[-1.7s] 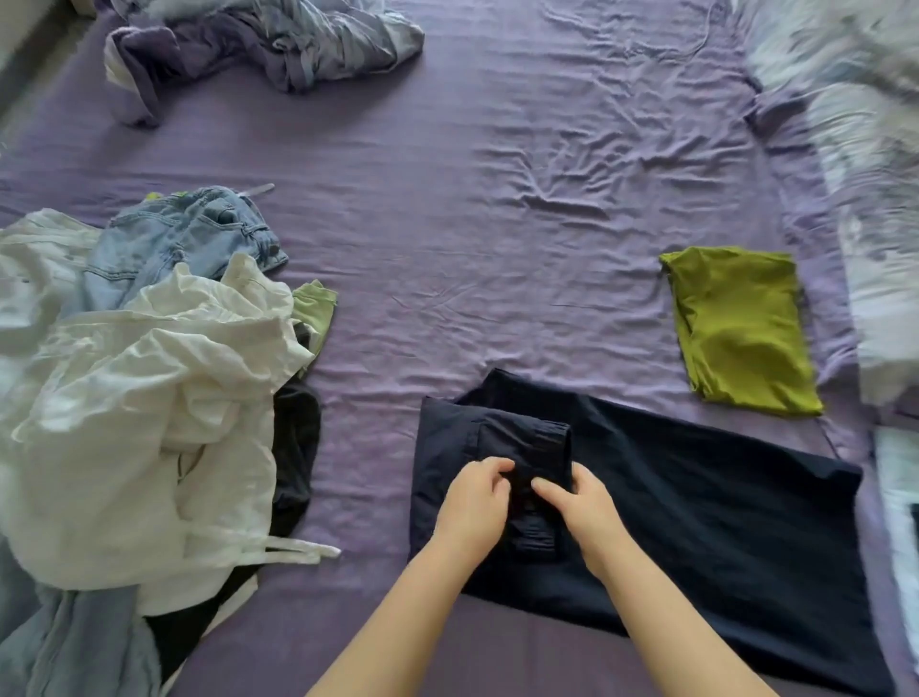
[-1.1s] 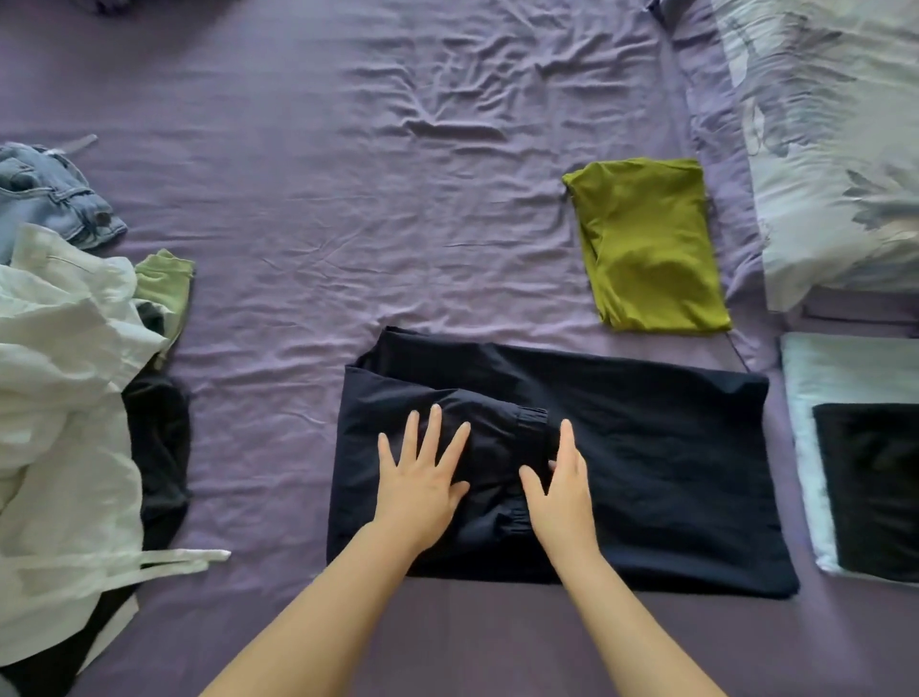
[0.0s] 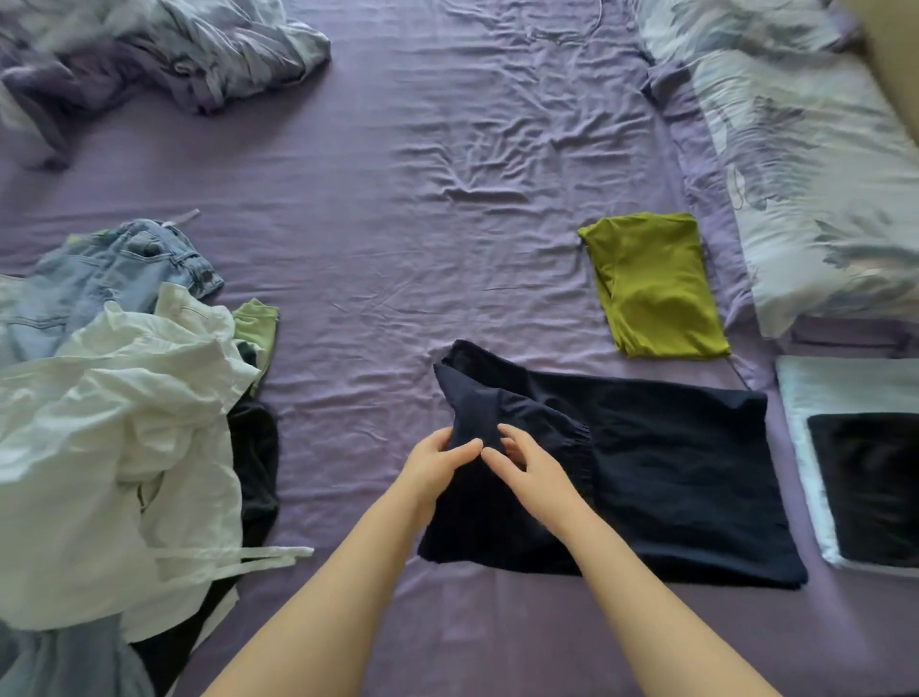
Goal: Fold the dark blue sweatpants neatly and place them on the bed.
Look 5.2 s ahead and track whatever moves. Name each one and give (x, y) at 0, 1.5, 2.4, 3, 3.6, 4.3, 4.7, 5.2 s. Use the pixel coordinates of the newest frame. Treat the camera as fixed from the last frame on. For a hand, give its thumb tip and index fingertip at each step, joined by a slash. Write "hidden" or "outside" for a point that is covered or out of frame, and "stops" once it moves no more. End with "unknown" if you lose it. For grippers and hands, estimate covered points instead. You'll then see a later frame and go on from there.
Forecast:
dark blue sweatpants: (617, 474) (673, 477) outside outside stops
left hand: (483, 439)/(483, 437) (646, 464)/(614, 471) outside/(887, 392) outside (899, 530)/(913, 475) (682, 546)/(653, 517) outside/(412, 684) outside
right hand: (483, 451)/(495, 423) (749, 484)/(766, 496) outside outside (914, 493)/outside (724, 532)/(702, 500) (520, 672)/(504, 627) outside

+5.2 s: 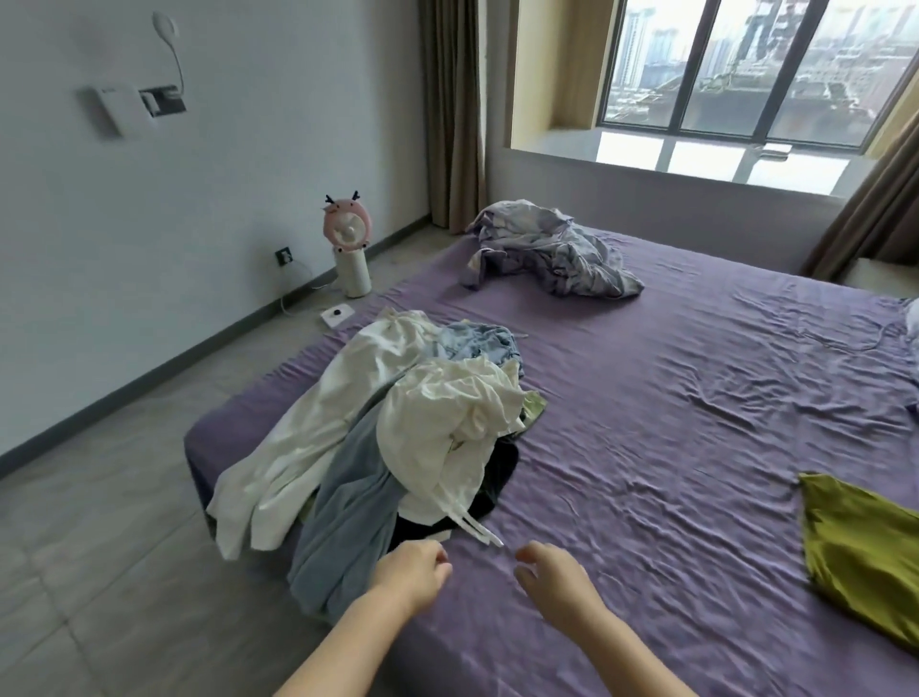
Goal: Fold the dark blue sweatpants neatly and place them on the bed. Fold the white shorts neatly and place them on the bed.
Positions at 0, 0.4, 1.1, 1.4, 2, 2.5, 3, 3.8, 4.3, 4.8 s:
white drawstring shorts: (442, 424) (442, 424) (451, 407) (456, 417) (458, 379) (544, 368) (700, 457) (653, 529) (684, 600) (664, 639)
left hand: (449, 556)/(446, 553) (450, 483)/(449, 485) (430, 362)/(431, 360) (439, 370)/(428, 362) (468, 317)/(458, 320) (563, 269)/(543, 274) (670, 326)/(676, 329) (633, 481)/(651, 473) (734, 511)/(712, 524) (725, 564)/(712, 574)
right hand: (520, 559)/(515, 549) (518, 478)/(514, 476) (497, 384)/(506, 381) (495, 391)/(503, 382) (543, 338)/(538, 334) (571, 268)/(571, 276) (751, 284)/(748, 301) (756, 420)/(745, 435) (780, 497)/(803, 527) (738, 553)/(735, 561)

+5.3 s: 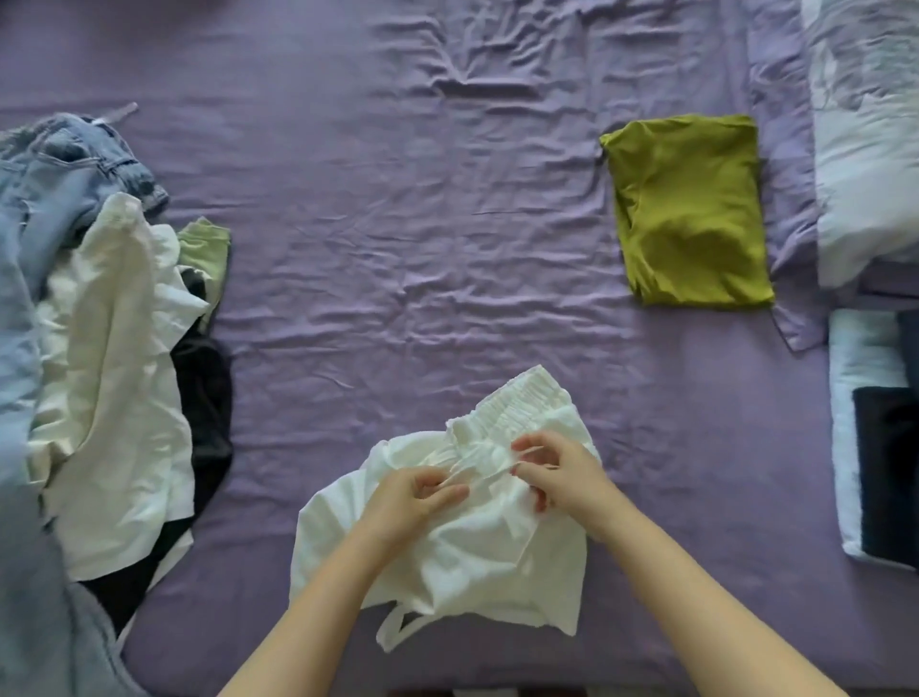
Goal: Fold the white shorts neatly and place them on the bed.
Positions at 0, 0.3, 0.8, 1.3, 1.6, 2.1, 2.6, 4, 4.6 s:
left hand: (466, 486)/(457, 506) (436, 478)/(430, 493) (434, 481)/(433, 459) (471, 480)/(472, 468) (465, 471)/(470, 472) (481, 476)/(482, 465) (485, 464)/(486, 458) (482, 479)/(476, 450) (466, 478)/(472, 471)
right hand: (515, 472)/(509, 455) (500, 429)/(496, 428) (480, 484)/(475, 481) (487, 479)/(486, 480) (483, 476)/(482, 473) (489, 472)/(487, 466) (491, 467)/(483, 465) (500, 489)/(491, 485) (485, 459)/(486, 454)

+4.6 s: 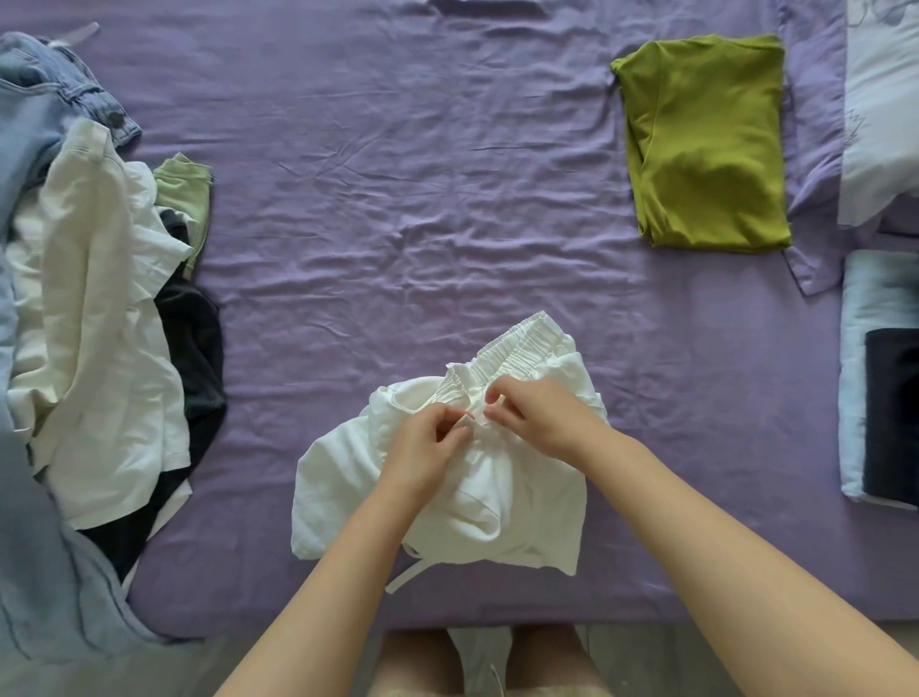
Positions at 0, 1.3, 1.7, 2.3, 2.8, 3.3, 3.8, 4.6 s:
white drawstring shorts: (462, 474) (476, 470) (480, 469) (476, 468) (481, 488) (497, 484) (472, 335) hidden
left hand: (467, 424)/(473, 418) (495, 406)/(487, 400) (503, 396)/(492, 402) (511, 404)/(509, 401) (500, 457)/(438, 443) (392, 384)/(355, 373) (137, 91)/outside unknown
right hand: (487, 405)/(488, 401) (512, 392)/(501, 388) (512, 393)/(505, 391) (516, 396)/(508, 388) (542, 429)/(554, 430) (651, 384)/(709, 364) outside unknown

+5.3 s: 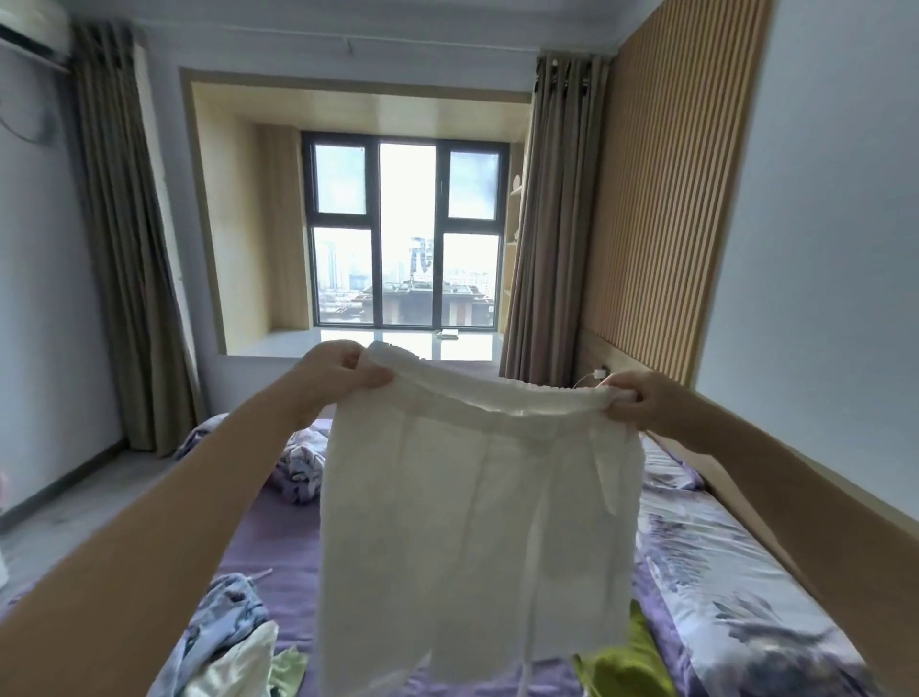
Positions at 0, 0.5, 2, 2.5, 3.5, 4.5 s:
white drawstring shorts: (481, 532) (519, 515) (508, 502) (514, 503) (502, 657) outside
left hand: (390, 374)/(383, 371) (414, 355)/(402, 365) (507, 360)/(493, 384) (530, 375)/(521, 376) (468, 550)/(453, 541) outside
right hand: (605, 412)/(594, 411) (593, 380)/(599, 366) (536, 390)/(531, 388) (514, 365)/(527, 363) (534, 575)/(532, 552) outside

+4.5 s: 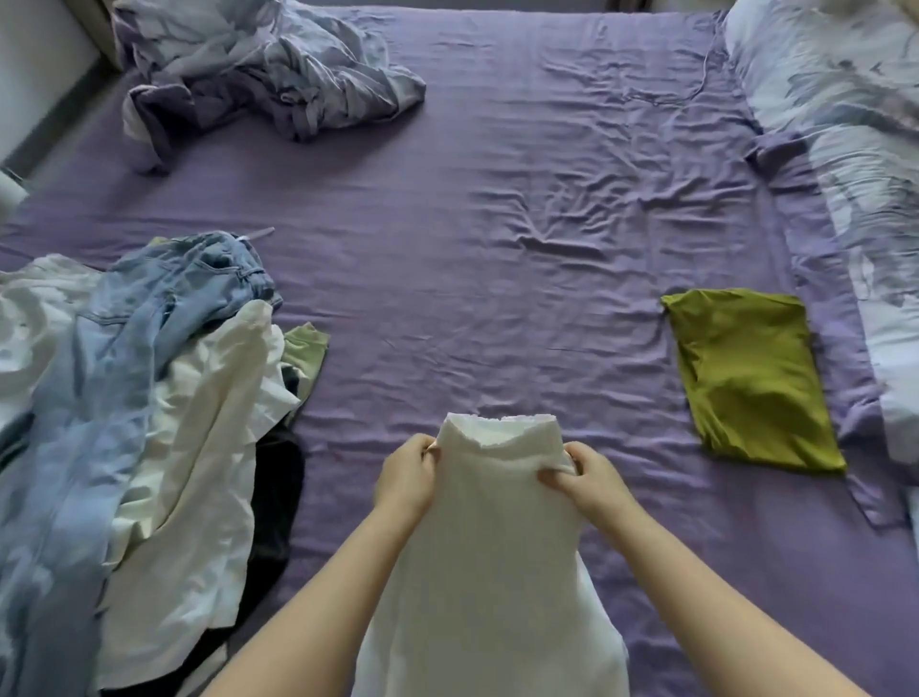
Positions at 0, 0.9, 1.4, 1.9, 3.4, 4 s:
white drawstring shorts: (495, 575) (485, 529) (481, 522) (491, 532) (493, 529) (490, 552)
left hand: (427, 448)/(440, 453) (418, 555)/(419, 572) (492, 586)/(493, 570) (559, 618)/(571, 616) (392, 572)/(376, 577) (377, 618)/(366, 603)
right hand: (540, 474)/(546, 470) (530, 563)/(555, 522) (609, 616)/(605, 607) (625, 642)/(624, 633) (608, 633)/(624, 611) (621, 645)/(637, 613)

